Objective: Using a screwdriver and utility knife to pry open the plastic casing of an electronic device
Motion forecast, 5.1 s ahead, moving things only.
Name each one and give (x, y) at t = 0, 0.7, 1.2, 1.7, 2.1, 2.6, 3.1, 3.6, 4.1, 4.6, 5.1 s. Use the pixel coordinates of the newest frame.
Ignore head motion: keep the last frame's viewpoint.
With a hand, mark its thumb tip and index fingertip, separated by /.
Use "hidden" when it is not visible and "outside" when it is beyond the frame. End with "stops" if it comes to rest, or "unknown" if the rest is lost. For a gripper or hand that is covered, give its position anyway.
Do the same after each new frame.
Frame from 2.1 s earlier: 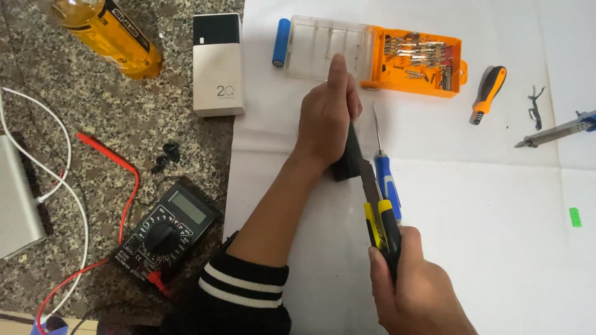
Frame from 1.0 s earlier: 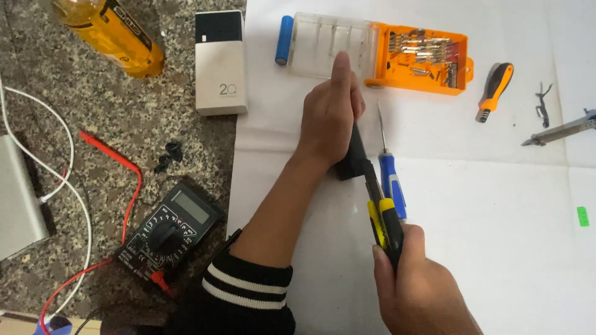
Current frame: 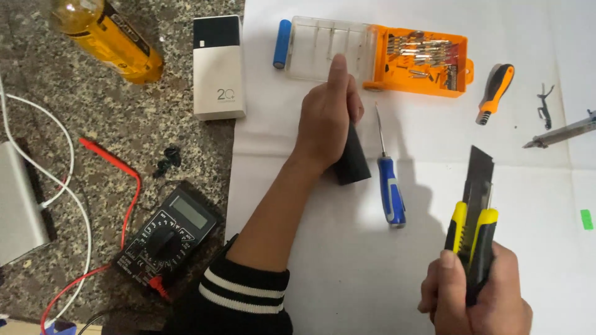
black plastic electronic device: (352, 154) (337, 193) (368, 252) (380, 245) (381, 248) stops
yellow and black utility knife: (471, 233) (450, 227) (448, 230) (441, 256) (416, 316) (418, 324) (420, 328) (413, 317) (427, 329) stops
left hand: (342, 61)/(357, 120) (336, 214)/(345, 179) (379, 268)/(353, 221) (382, 289)/(364, 201) (393, 299)/(368, 205) (396, 302)/(370, 209) (396, 300)/(370, 211) (397, 296)/(368, 212) stops
right hand: (409, 252)/(423, 232) (398, 237)/(430, 228) (402, 237)/(430, 220) (427, 266)/(424, 246) outside/(425, 299) outside/(427, 306) outside/(426, 305) outside/(425, 306) outside/(447, 322) outside/(456, 323) outside/(457, 331)

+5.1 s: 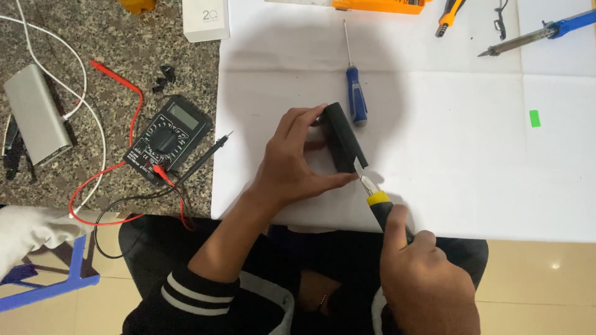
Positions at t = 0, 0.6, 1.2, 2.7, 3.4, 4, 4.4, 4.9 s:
yellow and black utility knife: (383, 210) (386, 210) (392, 212) (384, 201) (390, 201) (387, 200) (387, 202) (434, 196)
right hand: (416, 232)/(408, 209) (396, 233)/(404, 205) (386, 240)/(390, 224) (402, 217)/(412, 199) (386, 232)/(397, 213) (397, 216)/(411, 208) (385, 224)/(398, 201) (399, 209)/(410, 194)

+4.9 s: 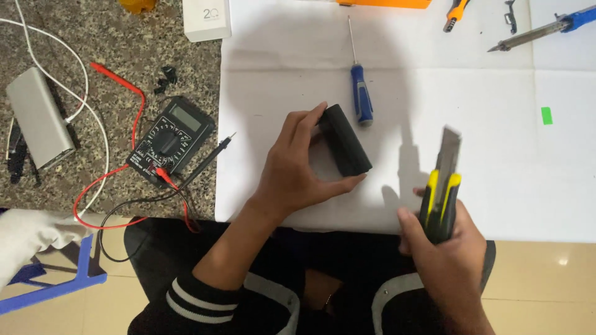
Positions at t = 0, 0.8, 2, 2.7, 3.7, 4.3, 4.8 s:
black plastic electronic device: (345, 140) (356, 185) stops
yellow and black utility knife: (441, 197) (406, 165) (412, 180) (411, 189) (414, 191) (415, 186) (419, 182)
left hand: (361, 176)/(323, 105) (357, 191)/(367, 164) (348, 189)/(349, 168) (332, 189)/(338, 172) (344, 180)/(354, 176) (347, 180)/(354, 176) (347, 176)/(356, 174)
right hand: (404, 211)/(416, 195) (377, 178)/(380, 158) (373, 188)/(385, 173) (369, 192)/(377, 182) (375, 197)/(383, 189) (375, 188)/(383, 179) (372, 188)/(391, 174)

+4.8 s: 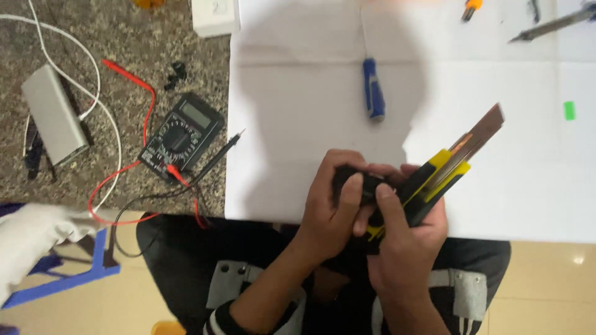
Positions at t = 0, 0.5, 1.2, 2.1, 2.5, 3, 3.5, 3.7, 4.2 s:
black plastic electronic device: (364, 184) (369, 181) (372, 180) (376, 183) (374, 184) (384, 162) (382, 156) (371, 160) (355, 157)
yellow and black utility knife: (431, 181) (522, 172) outside (532, 136) (523, 117) (511, 129) stops
left hand: (357, 175)/(366, 173) (385, 198)/(364, 167) (384, 191)/(376, 162) (382, 194)/(379, 165) (384, 203)/(379, 159) (386, 186)/(377, 122) (371, 175)/(371, 140) (367, 175)/(363, 146) (356, 168)/(345, 146)
right hand: (382, 187)/(401, 173) (490, 163)/(513, 157) (506, 102)/(550, 170) (440, 116)/(479, 147) (476, 110)/(492, 126) (423, 167)/(442, 136) (386, 170)/(409, 140) (376, 169)/(395, 145) (426, 88)/(430, 80)

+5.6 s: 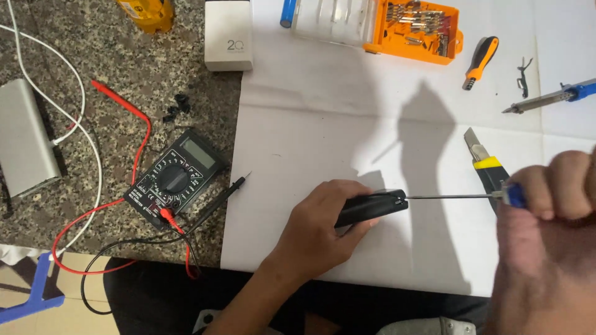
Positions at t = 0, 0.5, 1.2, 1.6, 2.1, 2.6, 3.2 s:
black plastic electronic device: (370, 207) (371, 206) (372, 205) (373, 204) (371, 205) (371, 206) (382, 229)
blue-handled screwdriver: (508, 195) (481, 197) (465, 201) (478, 205) (496, 212) (488, 223) (518, 261)
left hand: (373, 220)/(367, 193) (373, 218)/(368, 193) (373, 216)/(369, 191) (372, 216)/(369, 191) (374, 216)/(369, 192) (376, 220)/(370, 194) (389, 258)/(391, 214)
right hand: outside (566, 169)/(571, 209) (535, 184)/(555, 221) (562, 191)/(562, 224) (585, 217)/(576, 247) (581, 239)/(570, 250) outside/(594, 288)

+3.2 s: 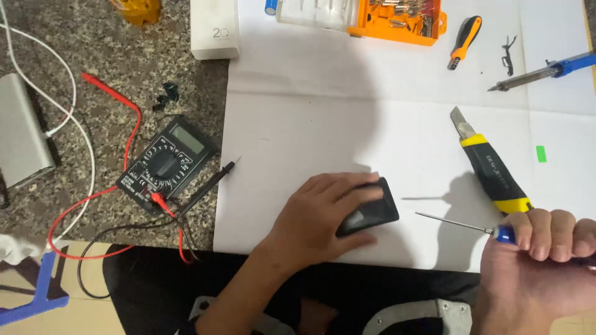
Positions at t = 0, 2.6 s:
black plastic electronic device: (368, 208) (358, 195)
blue-handled screwdriver: (503, 234) (449, 194)
left hand: (376, 237)/(376, 192) (360, 217)/(343, 178)
right hand: (590, 243)/(578, 256) (503, 184)/(528, 199)

